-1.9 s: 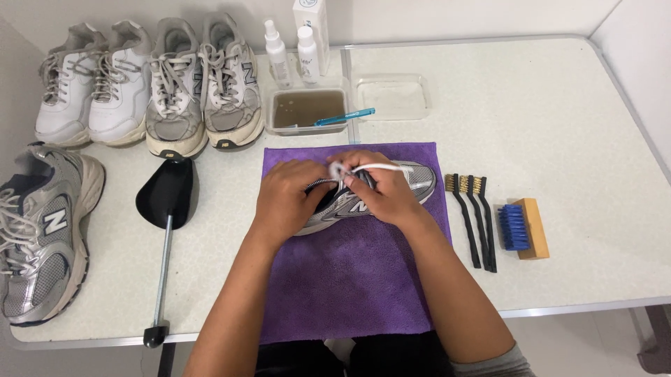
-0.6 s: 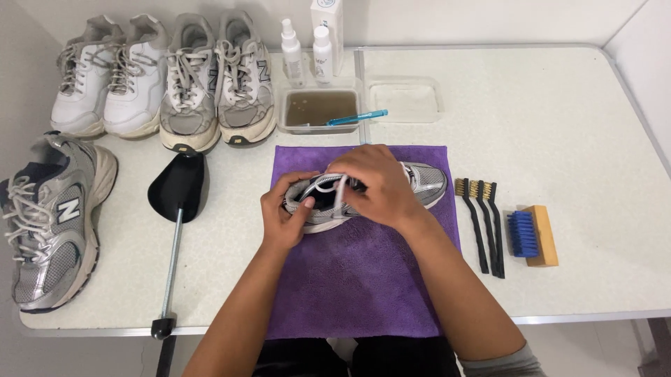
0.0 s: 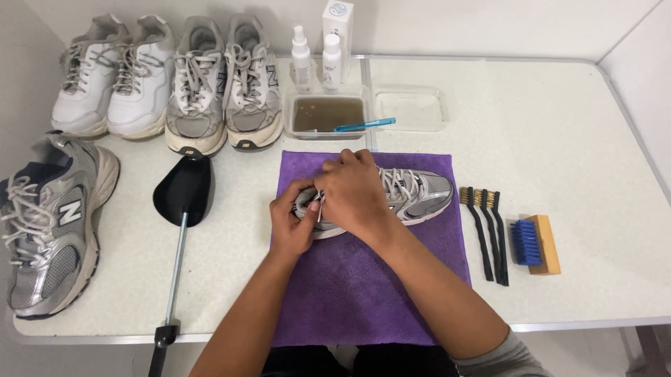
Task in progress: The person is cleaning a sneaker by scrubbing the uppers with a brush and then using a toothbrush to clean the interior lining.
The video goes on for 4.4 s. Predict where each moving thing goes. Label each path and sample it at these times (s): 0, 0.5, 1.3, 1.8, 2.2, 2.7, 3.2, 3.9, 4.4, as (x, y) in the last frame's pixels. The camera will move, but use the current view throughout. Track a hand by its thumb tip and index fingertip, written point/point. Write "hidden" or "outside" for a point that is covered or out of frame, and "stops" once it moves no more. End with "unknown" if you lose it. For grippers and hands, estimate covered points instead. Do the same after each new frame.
silver mesh sneaker: (393, 195) (393, 195) (394, 195) (397, 195) (399, 195) (397, 194) (394, 195) (381, 198) (376, 199)
black shoe tree with metal spring rod: hidden hidden hidden hidden hidden (306, 192) (294, 195) (280, 196) (248, 208)
left hand: (316, 201)/(319, 187) (314, 203)/(318, 185) (303, 201)/(320, 182) (302, 201)/(322, 183) (302, 201)/(323, 182) (301, 195)/(324, 194) (310, 202)/(320, 186) (309, 201)/(315, 201) (261, 221)/(292, 222)
right hand: (319, 196)/(323, 192) (322, 201)/(323, 201) (305, 200)/(330, 204) (311, 191)/(343, 198) (314, 189)/(347, 196) (308, 186)/(344, 199) (296, 191)/(324, 197) (296, 202)/(311, 192) (243, 196)/(280, 192)

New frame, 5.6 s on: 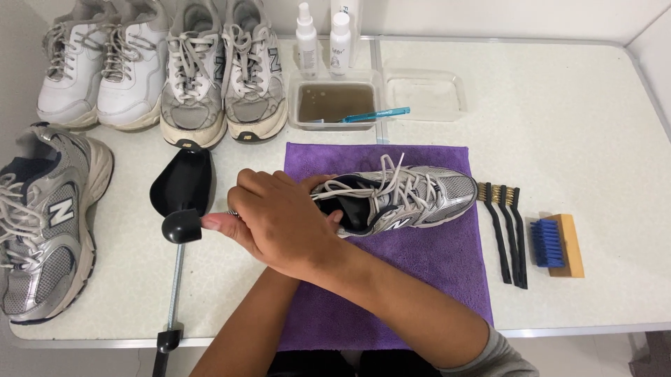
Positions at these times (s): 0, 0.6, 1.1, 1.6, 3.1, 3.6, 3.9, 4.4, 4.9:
silver mesh sneaker: (388, 203) (393, 201) (366, 210) (389, 208) (390, 200) stops
black shoe tree with metal spring rod: (325, 209) (321, 176) hidden (375, 153) (274, 226) (269, 222) (265, 221) (275, 187) (269, 172)
left hand: (283, 193)/(300, 191) (332, 209)/(324, 198) (335, 209)/(326, 189) (294, 202)/(299, 178) (225, 163)/(253, 157) (286, 182)/(248, 153) (281, 191)/(247, 153) (269, 193)/(262, 155) (271, 193)/(271, 174)
right hand: (207, 222)/(243, 217) (265, 150)/(267, 168) (465, 59)/(380, 101) (566, 58)/(480, 92) (247, 298)/(274, 300) (272, 280)/(259, 272) (265, 281)/(247, 273) (262, 292)/(248, 282) (279, 287)/(275, 291)

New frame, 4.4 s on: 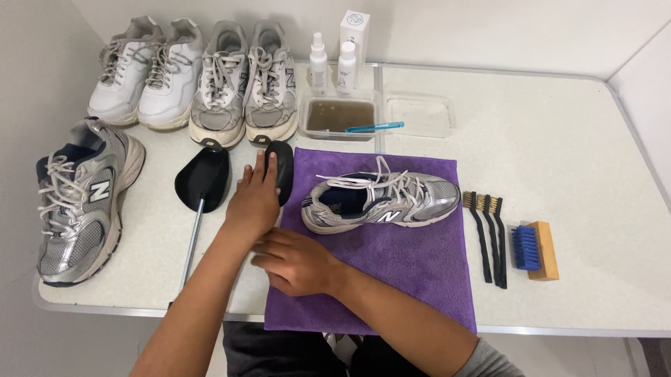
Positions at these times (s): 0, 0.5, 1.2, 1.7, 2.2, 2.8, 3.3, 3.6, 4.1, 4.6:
black shoe tree with metal spring rod: (280, 183) (276, 171) (243, 220) stops
blue toothbrush: (373, 128) (373, 128) (373, 128) (373, 128) (373, 128) (373, 128) (361, 133) (362, 131) stops
left hand: (275, 189)/(271, 156) (276, 190)/(278, 174) (294, 184)/(294, 174) (305, 181)/(307, 174) (304, 168)/(315, 154) (316, 201)/(334, 171) (318, 196)/(333, 172) (320, 196)/(335, 172) (319, 196)/(338, 173) (321, 219)/(337, 173)
right hand: (262, 269)/(250, 261) (277, 265)/(274, 268) (280, 255)/(275, 263) (284, 252)/(275, 257) (288, 244)/(280, 249) (388, 132)/(386, 116) (384, 141)/(383, 132) (390, 142)/(394, 139) (388, 144)/(394, 150) (391, 144)/(395, 150)

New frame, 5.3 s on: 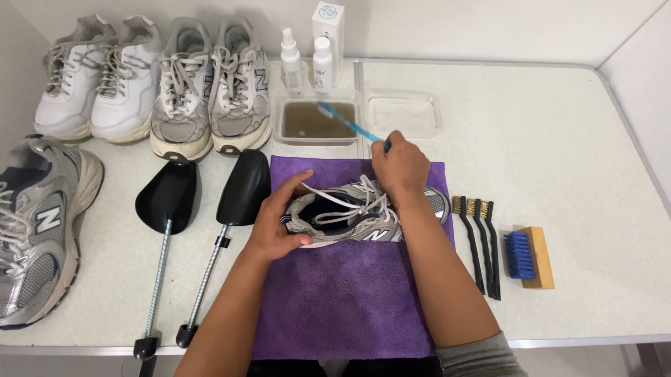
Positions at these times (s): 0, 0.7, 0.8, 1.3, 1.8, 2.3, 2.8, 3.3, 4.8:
left hand: (315, 247)/(310, 174) (318, 240)/(310, 172) (318, 240)/(310, 172) (317, 237)/(311, 172) (318, 236)/(312, 171) (318, 234)/(311, 170) (317, 236)/(310, 175) (317, 235)/(308, 172) (331, 239)/(308, 175)

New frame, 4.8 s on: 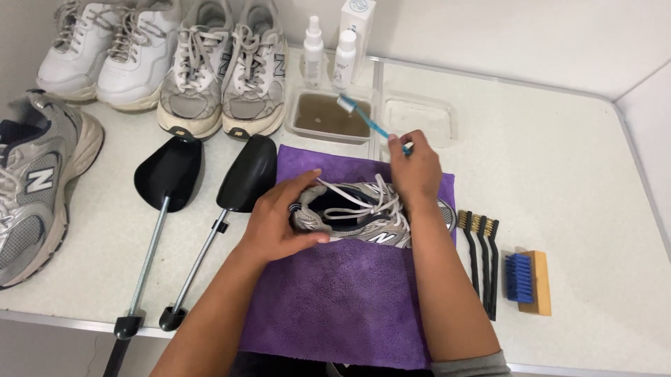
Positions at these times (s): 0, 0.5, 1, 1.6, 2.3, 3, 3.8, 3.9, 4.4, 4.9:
left hand: (333, 240)/(318, 171) (333, 241)/(313, 164) (333, 245)/(313, 166) (335, 230)/(325, 175) (339, 238)/(315, 168) (336, 234)/(308, 165) (335, 234)/(307, 165) (336, 236)/(309, 166) (331, 239)/(314, 175) (332, 235)/(305, 190)
right hand: (390, 140)/(397, 147) (389, 146)/(396, 157) (389, 153)/(394, 157) (393, 152)/(394, 157) (398, 149)/(397, 156) (396, 152)/(398, 158) (395, 153)/(398, 157) (399, 151)/(401, 154) (394, 154)/(398, 156) (393, 152)/(394, 155)

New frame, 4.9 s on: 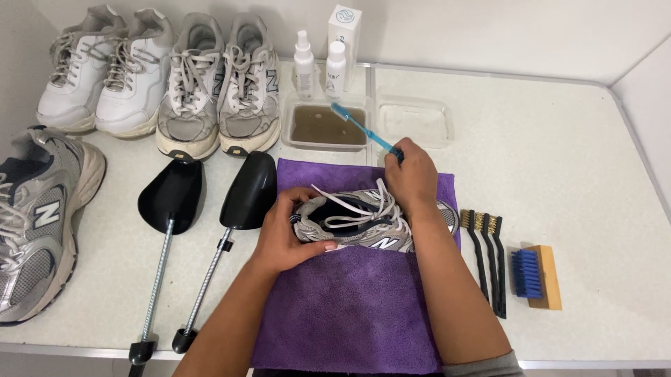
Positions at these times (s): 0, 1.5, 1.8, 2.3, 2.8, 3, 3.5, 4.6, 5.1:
left hand: (336, 245)/(307, 202) (339, 244)/(319, 193) stops
right hand: (391, 156)/(393, 159) (397, 159)/(397, 152) (396, 159)/(396, 152) (397, 157)/(396, 151) (398, 157)/(398, 150) (399, 158)/(398, 150) (397, 159)/(397, 151) (396, 156)/(398, 149) (400, 153)/(402, 146)

